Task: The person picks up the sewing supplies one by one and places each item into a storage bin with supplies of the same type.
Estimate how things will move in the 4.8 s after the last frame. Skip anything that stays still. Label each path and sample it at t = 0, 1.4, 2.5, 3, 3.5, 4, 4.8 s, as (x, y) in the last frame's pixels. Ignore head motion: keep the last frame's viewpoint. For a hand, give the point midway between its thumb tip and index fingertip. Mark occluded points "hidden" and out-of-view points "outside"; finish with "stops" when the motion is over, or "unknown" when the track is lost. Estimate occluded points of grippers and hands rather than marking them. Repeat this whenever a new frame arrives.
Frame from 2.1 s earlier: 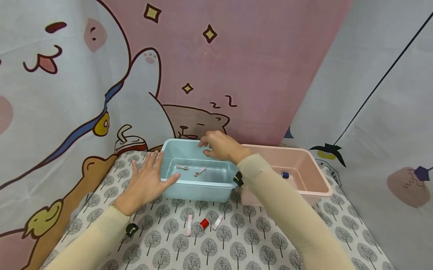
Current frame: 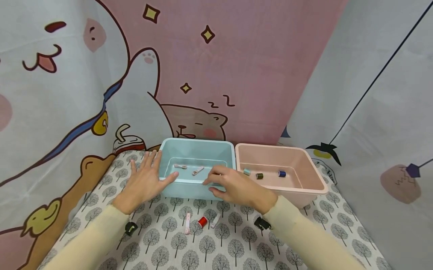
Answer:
right hand: (211, 189) (220, 216) (218, 222) (218, 223) (220, 222) (222, 220) (224, 217)

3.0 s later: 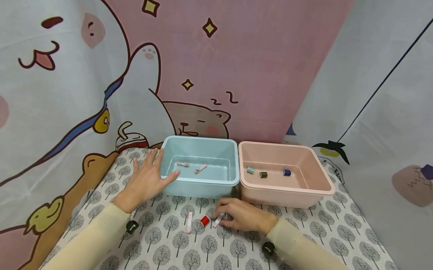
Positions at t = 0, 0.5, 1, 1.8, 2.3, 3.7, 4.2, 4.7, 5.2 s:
small white-pink clip: (218, 220) (217, 220) (218, 218) (221, 215) (221, 213) (217, 196) (214, 187) (210, 181) (206, 171)
right hand: (220, 223) (222, 222) (224, 220) (226, 218) (227, 216) (222, 200) (219, 191) (216, 184) (212, 173)

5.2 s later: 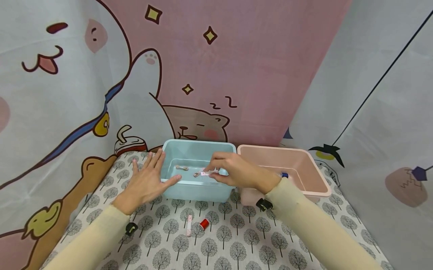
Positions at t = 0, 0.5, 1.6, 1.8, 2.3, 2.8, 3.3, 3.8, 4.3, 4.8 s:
small white-pink clip: (207, 173) (205, 165) (206, 151) (207, 149) (212, 149) (218, 177) stops
right hand: (213, 175) (211, 167) (211, 152) (212, 150) (217, 148) (217, 150) (214, 155) (212, 162) (212, 169) (212, 180)

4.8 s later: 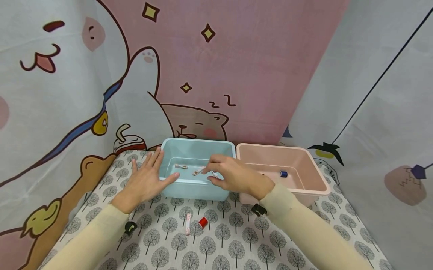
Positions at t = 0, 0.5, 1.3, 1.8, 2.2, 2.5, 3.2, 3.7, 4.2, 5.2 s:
red thread spool: (203, 223) (203, 223) (203, 223) (203, 223) (203, 223) (203, 222) (203, 222) (205, 219) (210, 214) (225, 197)
right hand: (210, 178) (211, 191) (212, 211) (209, 219) (208, 223) (206, 226) (206, 226) (208, 223) (212, 218) (227, 202)

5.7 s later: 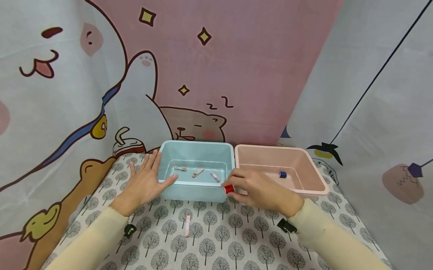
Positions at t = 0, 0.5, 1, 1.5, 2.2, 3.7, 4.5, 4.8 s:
red thread spool: (229, 189) (236, 174) (245, 163) (255, 154) (268, 152) (264, 173) stops
right hand: (231, 193) (238, 177) (249, 166) (259, 157) (270, 154) (278, 156) (273, 155) (271, 158)

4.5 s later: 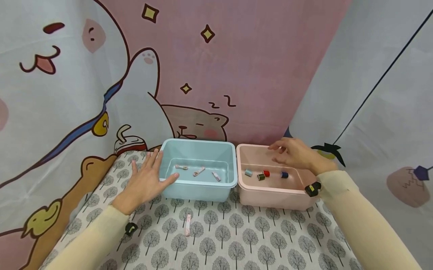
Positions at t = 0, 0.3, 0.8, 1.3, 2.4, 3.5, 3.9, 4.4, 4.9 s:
right hand: (275, 156) (273, 159) (264, 166) (248, 180) (219, 209) (200, 226) (193, 232) (190, 233) (195, 233)

